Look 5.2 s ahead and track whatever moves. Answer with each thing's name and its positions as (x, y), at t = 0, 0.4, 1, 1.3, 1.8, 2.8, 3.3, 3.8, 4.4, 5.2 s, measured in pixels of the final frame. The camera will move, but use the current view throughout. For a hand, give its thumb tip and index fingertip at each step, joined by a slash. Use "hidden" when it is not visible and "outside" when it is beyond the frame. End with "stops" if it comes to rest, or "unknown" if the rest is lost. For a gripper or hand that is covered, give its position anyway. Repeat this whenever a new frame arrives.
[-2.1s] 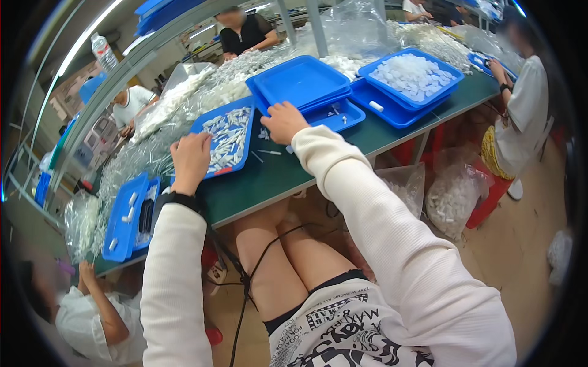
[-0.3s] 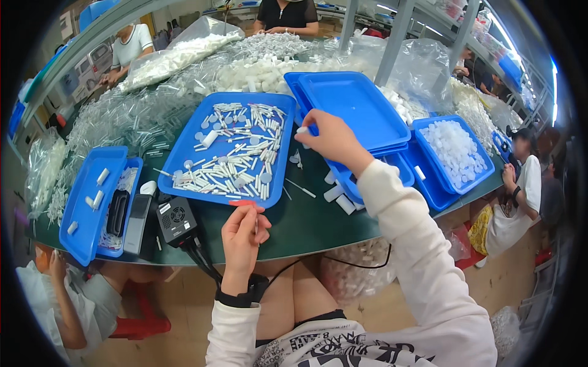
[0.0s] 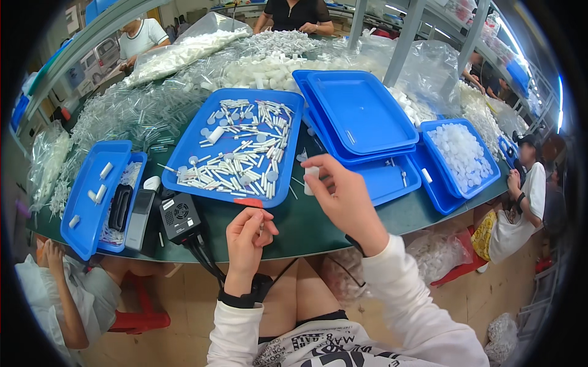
white plastic cylinder cap: (311, 177) (315, 160) (328, 162) stops
thin white pin with wire: (260, 227) (260, 226) (260, 225) (260, 225) (299, 220) hidden hidden (298, 241) (311, 241) (317, 239)
translucent round plastic disc: hidden hidden hidden hidden (319, 225) (314, 233) (314, 239) (321, 242) (323, 240) (326, 239)
left hand: (256, 212)/(268, 216) (257, 213)/(268, 215) (252, 211)/(262, 216) (255, 211)/(265, 212) (289, 229)/(294, 225) (295, 241)/(298, 233) (301, 244)/(302, 239) (292, 243)/(293, 221) (299, 247)/(300, 241) (302, 242)/(305, 238)
right hand: (308, 178)/(309, 166) (315, 192)/(314, 174) (455, 164)/(452, 155) (460, 161)/(460, 151) (321, 231)/(321, 201) (320, 242)/(312, 220) (319, 248)/(310, 227) (324, 251)/(317, 229) (325, 250)/(319, 228) (323, 251)/(319, 219)

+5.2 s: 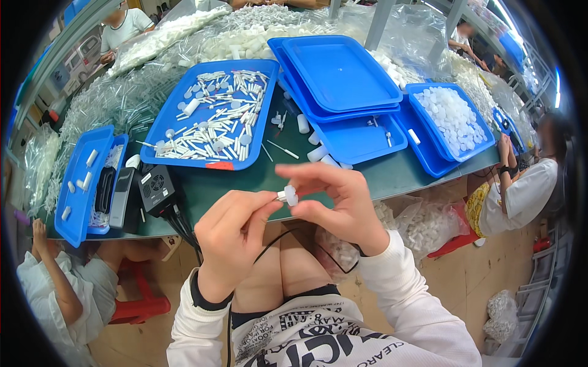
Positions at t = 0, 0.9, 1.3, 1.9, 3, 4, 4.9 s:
thin white pin with wire: (280, 195) (260, 194) (207, 166) hidden hidden hidden hidden
translucent round plastic disc: (290, 195) (266, 188) (219, 152) hidden hidden hidden hidden
thin white pin with wire: hidden hidden hidden hidden (237, 173) (261, 196) (263, 207)
translucent round plastic disc: hidden hidden hidden hidden hidden (292, 177) (272, 208)
left hand: (269, 202)/(270, 196) (255, 204)/(251, 188) (234, 221)/(216, 190) (225, 225)/(218, 203) (234, 181)/(254, 177) (257, 200)/(259, 192) (259, 216)/(256, 208)
right hand: (291, 210)/(284, 175) (270, 198)/(266, 182) (224, 119)/(232, 112) (240, 94)/(240, 92) (450, 125)/(454, 122) (301, 191)/(291, 165) (282, 218)/(270, 196)

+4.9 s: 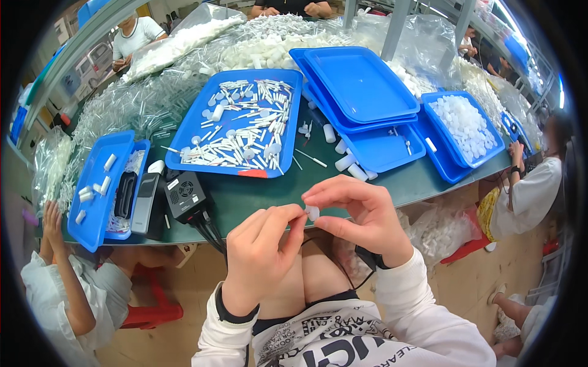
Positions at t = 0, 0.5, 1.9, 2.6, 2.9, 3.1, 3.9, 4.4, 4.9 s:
thin white pin with wire: (302, 212) (304, 212) (290, 210) (237, 160) hidden hidden hidden hidden hidden
translucent round plastic disc: (313, 213) (333, 205) (294, 205) (248, 147) hidden hidden hidden hidden hidden
thin white pin with wire: hidden hidden hidden hidden hidden hidden (324, 217) (340, 210) hidden
left hand: (297, 221)/(297, 213) (308, 213)/(308, 199) (282, 215)/(282, 209) (259, 238)/(235, 205) (258, 251)/(247, 226) (260, 257)/(252, 232) (344, 227)/(341, 219) (357, 214)/(362, 202) (319, 193)/(319, 191)
right hand: (322, 223)/(312, 202) (343, 217)/(335, 192) (303, 215)/(294, 198) (249, 141)/(252, 135) (251, 102)/(251, 99) (251, 101)/(253, 97) (347, 220)/(341, 208) (449, 131)/(446, 123) (460, 126)/(461, 121)

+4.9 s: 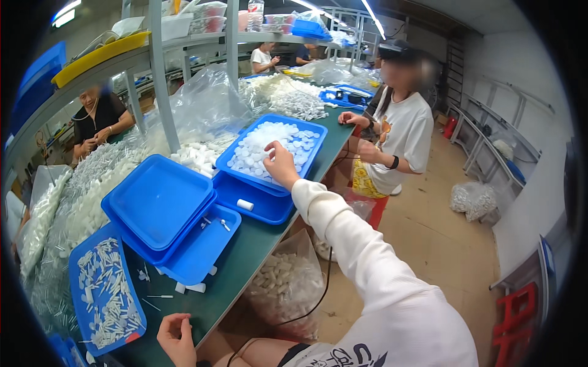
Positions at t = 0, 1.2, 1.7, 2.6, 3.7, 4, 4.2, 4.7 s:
left hand: (185, 318)/(184, 317) (168, 308)/(176, 311) (178, 310)/(185, 309) (182, 314)/(190, 316) (182, 318)/(178, 308) stops
right hand: (268, 158)/(267, 152) (174, 307)/(169, 300) (177, 300)/(171, 296) (183, 304)/(174, 302) (188, 309)/(181, 300) stops

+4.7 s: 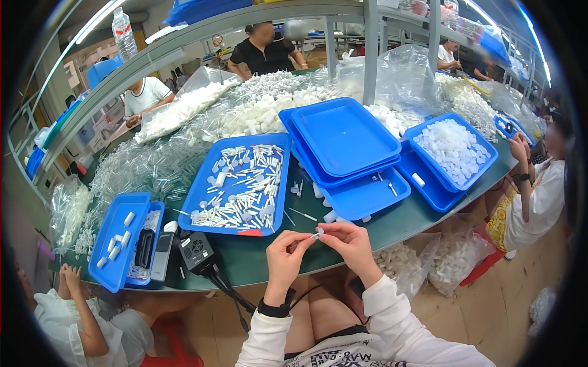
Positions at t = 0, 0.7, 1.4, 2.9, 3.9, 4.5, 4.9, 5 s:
left hand: (310, 239)/(310, 235) (309, 241)/(309, 239) (309, 241)/(310, 238) (293, 233)/(296, 230) (290, 235)/(305, 234) (297, 238)/(302, 239) (295, 236)/(300, 234) (294, 236)/(300, 233)
right hand: (323, 237)/(320, 226) (320, 241)/(318, 235) (317, 240)/(315, 232) (251, 174)/(252, 174) (304, 254)/(308, 238) (439, 159)/(439, 150) (452, 152)/(452, 151) (444, 149)/(445, 147)

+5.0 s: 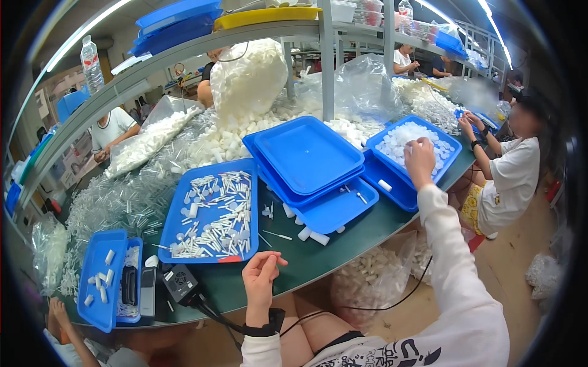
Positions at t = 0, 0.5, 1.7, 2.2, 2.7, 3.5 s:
translucent round plastic disc: hidden (365, 176) (283, 253) (279, 258) (282, 252) (281, 258)
right hand: (404, 152)/(405, 150) (358, 174)/(359, 169) (288, 257)/(282, 247) (284, 262)/(279, 250) (287, 257)/(281, 247) (286, 264)/(281, 256)

